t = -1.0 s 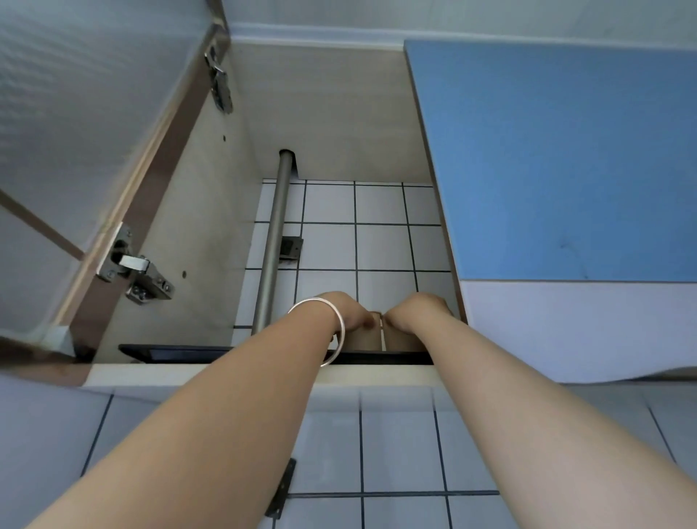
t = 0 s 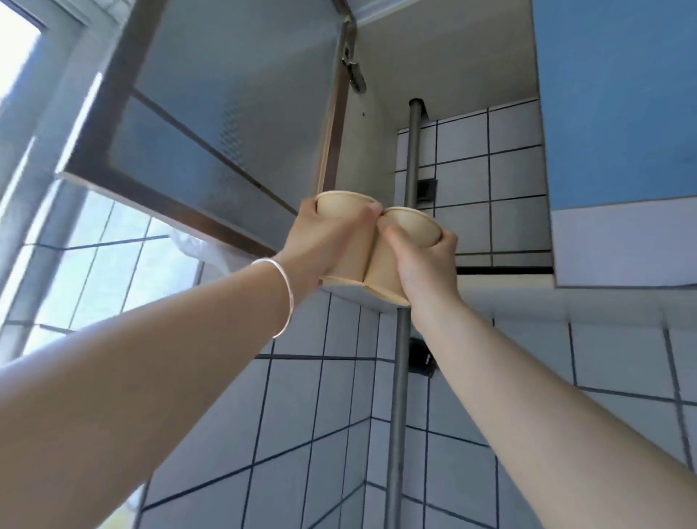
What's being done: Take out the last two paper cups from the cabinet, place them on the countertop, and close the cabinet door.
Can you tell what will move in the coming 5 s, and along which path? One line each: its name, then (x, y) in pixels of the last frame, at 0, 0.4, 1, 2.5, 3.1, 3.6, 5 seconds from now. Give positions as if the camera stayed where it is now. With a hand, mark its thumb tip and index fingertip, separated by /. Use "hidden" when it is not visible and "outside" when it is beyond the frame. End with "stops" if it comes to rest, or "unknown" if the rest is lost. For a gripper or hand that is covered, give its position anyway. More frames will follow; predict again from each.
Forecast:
brown paper cup: (345, 239) (70, 493) hidden hidden hidden hidden hidden
brown paper cup: (401, 253) (164, 504) hidden hidden hidden hidden hidden
left hand: (380, 197)/(341, 196) (137, 426)/(97, 401) unknown
right hand: (382, 214)/(422, 223) (138, 434)/(224, 402) unknown

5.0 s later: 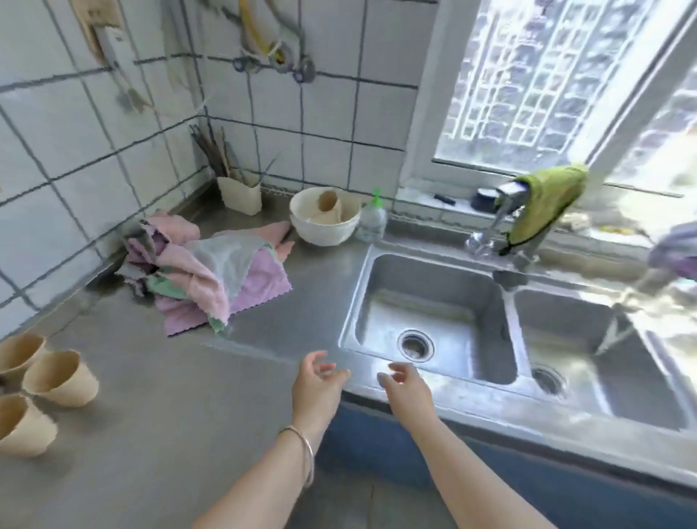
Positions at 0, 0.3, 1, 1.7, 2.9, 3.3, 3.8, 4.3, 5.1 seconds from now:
left hand: (345, 368)/(328, 353) (577, 400)/(556, 372) outside unknown
right hand: (380, 375)/(386, 367) (614, 422)/(609, 415) outside unknown

